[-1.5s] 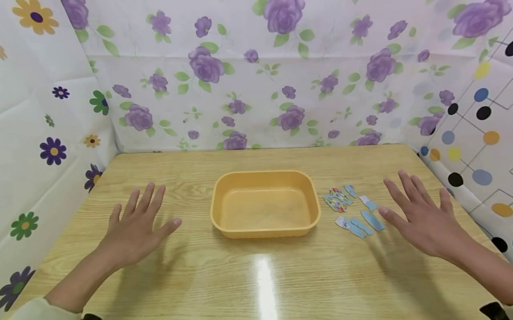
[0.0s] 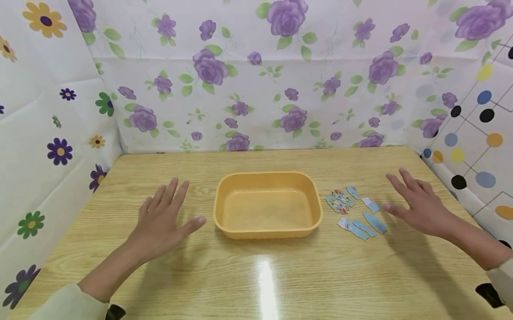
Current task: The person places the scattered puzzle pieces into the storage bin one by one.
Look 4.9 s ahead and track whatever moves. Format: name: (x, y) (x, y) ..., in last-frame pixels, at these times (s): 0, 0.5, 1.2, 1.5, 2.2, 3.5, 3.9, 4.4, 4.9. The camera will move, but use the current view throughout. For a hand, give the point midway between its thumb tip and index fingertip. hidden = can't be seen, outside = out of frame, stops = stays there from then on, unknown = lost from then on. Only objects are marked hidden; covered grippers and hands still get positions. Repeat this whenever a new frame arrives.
blue and pale pink puzzle piece: (371, 205) (371, 205) (371, 205) (371, 205) (371, 205) (371, 205) (369, 206) (369, 199) (365, 190)
left hand: (195, 196) (205, 201) (217, 207) (220, 208) stops
right hand: (379, 187) (379, 188) (375, 189) (372, 190) (367, 193) (361, 202) (360, 203) (361, 198) (357, 188)

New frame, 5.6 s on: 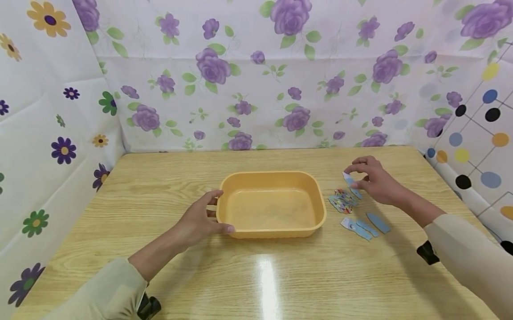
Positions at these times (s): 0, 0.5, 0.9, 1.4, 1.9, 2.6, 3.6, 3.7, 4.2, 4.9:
blue and pale pink puzzle piece: (350, 180) (337, 170) (324, 167) (314, 164) (299, 170) (273, 178) (247, 188) (246, 188) (244, 193) (246, 206)
right hand: (342, 178) (332, 170) (320, 166) (309, 164) (294, 170) (268, 178) (243, 189) (242, 189) (240, 194) (243, 187)

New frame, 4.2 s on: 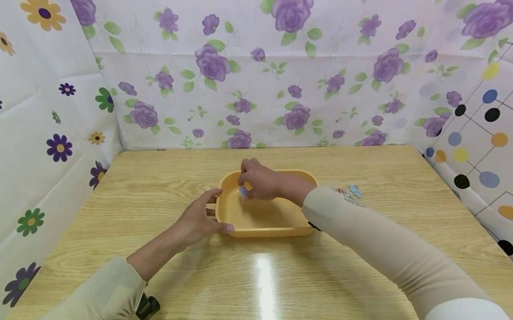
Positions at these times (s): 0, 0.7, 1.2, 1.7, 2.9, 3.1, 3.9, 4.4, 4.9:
blue and pale pink puzzle piece: (244, 192) (246, 205) stops
right hand: (239, 193) (243, 186) (264, 179) (282, 172) (319, 167) (326, 167) (351, 175) (354, 182) (349, 186)

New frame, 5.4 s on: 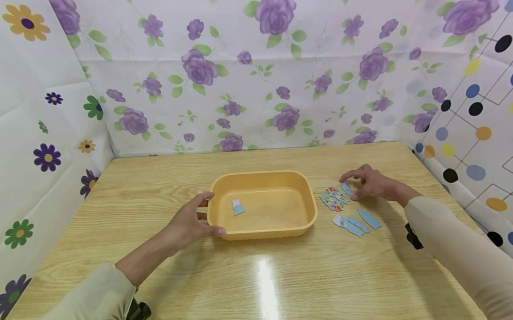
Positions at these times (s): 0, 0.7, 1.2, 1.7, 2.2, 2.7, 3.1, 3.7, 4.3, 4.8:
small blue notched puzzle piece: (347, 189) (348, 190) (351, 184) (346, 175) (335, 169) (322, 165) (307, 160) (287, 162) (273, 167) (262, 176)
right hand: (339, 188) (340, 189) (343, 184) (339, 173) (329, 169) (316, 165) (302, 160) (282, 162) (268, 169) (258, 178)

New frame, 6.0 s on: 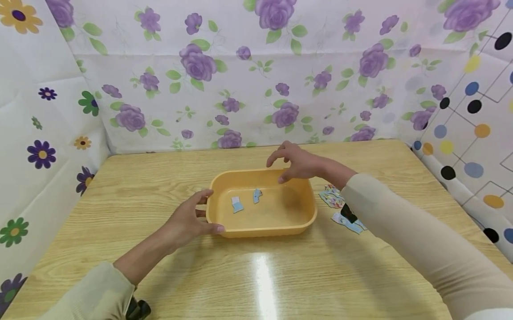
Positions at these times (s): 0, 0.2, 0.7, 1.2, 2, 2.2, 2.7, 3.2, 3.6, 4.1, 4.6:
long pointed blue puzzle piece: (370, 217) (370, 217) (370, 217) (370, 217) (370, 217) (370, 217) (370, 217) (370, 217) (371, 215) (372, 214) (372, 204)
right hand: (269, 174) (274, 171) (293, 170) (308, 169) (340, 187) (348, 194) (360, 208) (359, 216) (359, 216) (359, 212) (360, 201)

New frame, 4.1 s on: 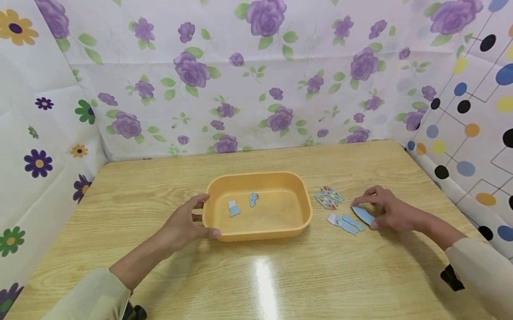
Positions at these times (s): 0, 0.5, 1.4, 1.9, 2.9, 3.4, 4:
long pointed blue puzzle piece: (363, 215) (364, 205) (350, 189) (330, 184) (284, 186) (269, 192) (268, 200)
right hand: (354, 213) (355, 202) (341, 187) (321, 182) (277, 185) (264, 191) (263, 187)

